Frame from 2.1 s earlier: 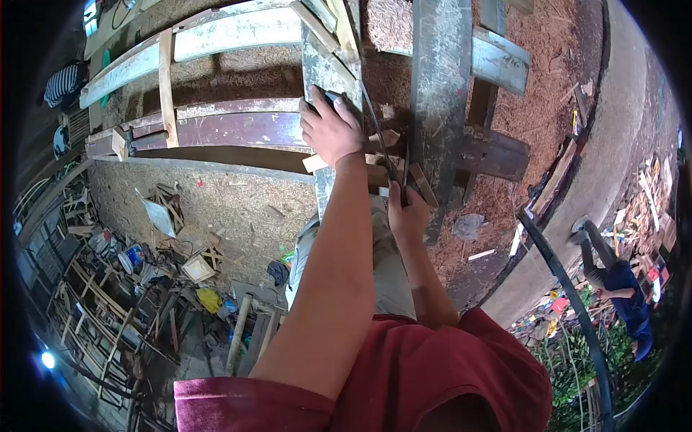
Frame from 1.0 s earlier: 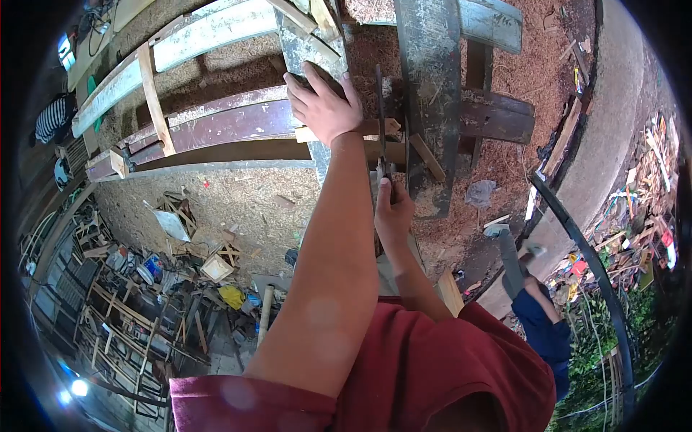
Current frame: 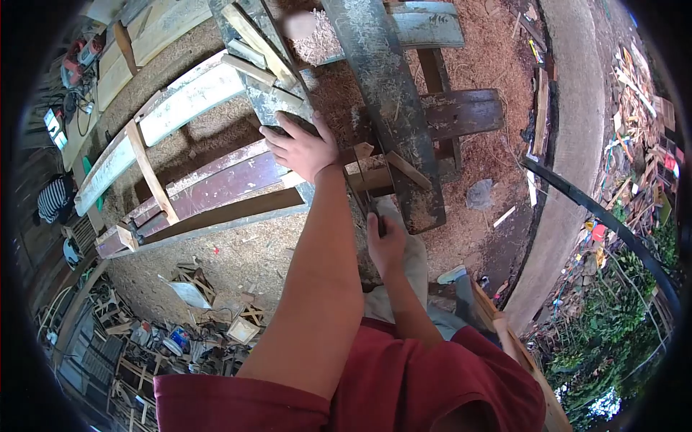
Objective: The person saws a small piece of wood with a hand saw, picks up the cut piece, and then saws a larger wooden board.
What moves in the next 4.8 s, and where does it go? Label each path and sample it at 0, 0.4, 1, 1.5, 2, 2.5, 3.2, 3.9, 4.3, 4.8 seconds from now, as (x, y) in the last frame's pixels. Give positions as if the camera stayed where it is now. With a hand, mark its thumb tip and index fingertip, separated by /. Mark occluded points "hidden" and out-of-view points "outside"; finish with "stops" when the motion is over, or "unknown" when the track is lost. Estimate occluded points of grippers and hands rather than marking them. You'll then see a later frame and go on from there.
hand saw: (365, 189) (364, 183) (365, 186) (366, 190) (367, 189) (362, 181) (363, 177) (363, 182) (366, 198) (400, 152)
right hand: (372, 219)/(375, 226) (372, 214)/(377, 224) (377, 217)/(383, 235) (374, 222)/(379, 232) (375, 225)/(380, 233) (371, 210)/(372, 219) (370, 208)/(373, 220) (372, 212)/(376, 225) (374, 225)/(378, 234) (408, 190)/(401, 200)

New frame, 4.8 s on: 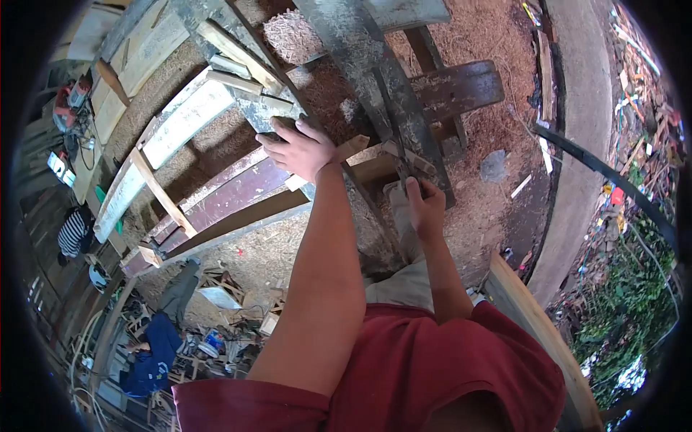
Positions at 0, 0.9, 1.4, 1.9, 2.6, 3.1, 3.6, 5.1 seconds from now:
hand saw: (397, 140) (398, 163) (397, 166) (387, 174) (380, 175) (382, 182) (389, 171) (383, 170)
small light wooden strip with pointed end: (337, 156) (339, 161) (333, 165) (333, 168) (326, 165) (330, 157) stops
left hand: (300, 122)/(271, 120) (289, 134)/(260, 137) (337, 172)/(326, 161) (330, 173)/(325, 169) (302, 151)/(295, 145) (307, 146)/(272, 145) (307, 127)/(269, 122) (295, 126)/(261, 125)
right hand: (409, 179)/(405, 189) (416, 203)/(421, 216) (424, 207)/(430, 221) (413, 217)/(418, 229) (404, 227)/(406, 221) (406, 223)/(406, 223) (409, 210)/(410, 212) (414, 208)/(418, 216)

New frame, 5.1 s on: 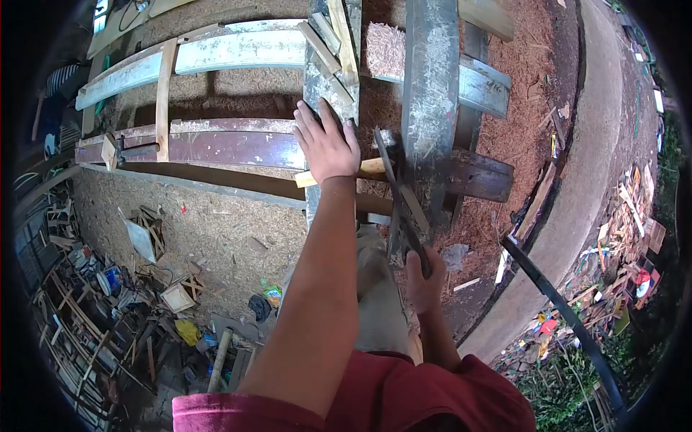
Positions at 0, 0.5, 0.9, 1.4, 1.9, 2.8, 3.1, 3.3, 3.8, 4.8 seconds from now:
hand saw: (399, 205) (405, 190) (395, 188) (389, 178) (384, 179) (384, 183) (387, 193) (396, 190) (386, 185) (386, 198)
right hand: (410, 252)/(408, 261) (403, 238)/(406, 245) (411, 228)/(410, 244) (407, 213)/(404, 231) (402, 212)/(397, 229) (399, 215)/(395, 232) (402, 230)/(399, 247) (408, 229)/(405, 247) (400, 220)/(400, 239) (397, 236)/(402, 254)

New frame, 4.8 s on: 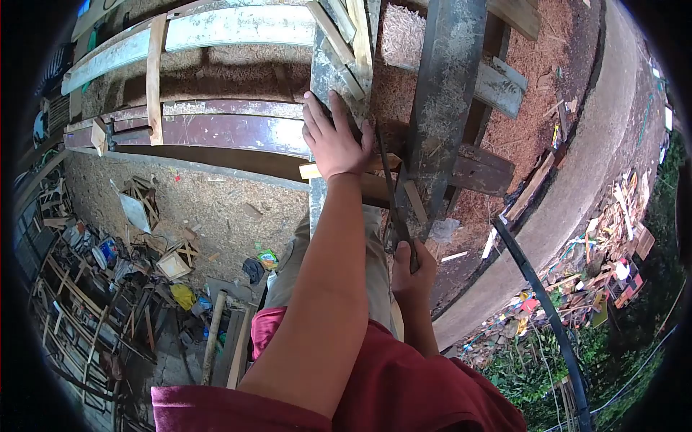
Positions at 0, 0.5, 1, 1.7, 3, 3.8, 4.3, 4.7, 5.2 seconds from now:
right hand: (400, 242)/(402, 258) (404, 249)/(404, 264) (403, 238)/(401, 252) (399, 246)/(400, 258) (397, 251)/(397, 265) stops

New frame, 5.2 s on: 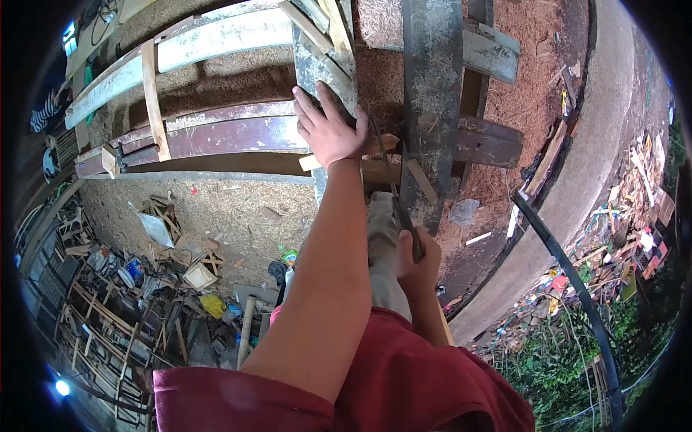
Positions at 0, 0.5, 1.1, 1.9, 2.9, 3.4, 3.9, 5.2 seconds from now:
hand saw: (394, 192) (391, 185) (391, 185) (395, 198) (395, 187) (394, 182) (395, 185) (393, 176)
right hand: (399, 230)/(402, 243) (396, 223)/(401, 238) (395, 222)/(399, 237) (395, 232)/(396, 242) (398, 222)/(401, 233) (397, 218)/(400, 229) (396, 215)/(398, 225) (394, 207)/(396, 219)

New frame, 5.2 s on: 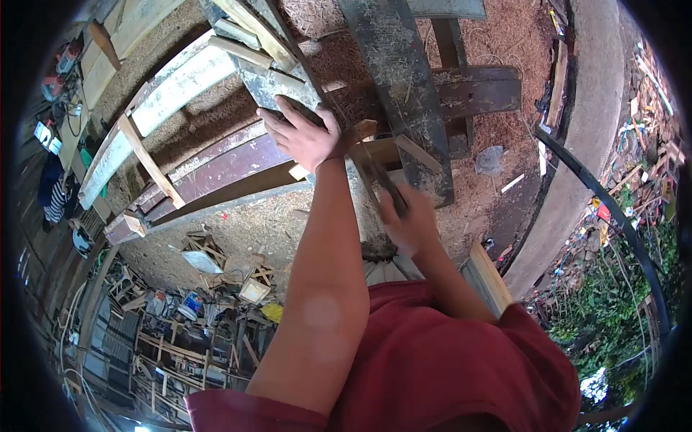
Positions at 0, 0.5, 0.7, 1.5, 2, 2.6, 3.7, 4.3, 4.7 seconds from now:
hand saw: (374, 165) (391, 195) (373, 165) (380, 187) (382, 196) (385, 195) (386, 200) (391, 207) (381, 191)
right hand: (383, 197)/(390, 207) (401, 235)/(405, 243) (384, 205)/(392, 212) (387, 229)/(389, 243) (387, 223)/(389, 234) (391, 227)/(393, 237) (396, 231)/(396, 243) stops

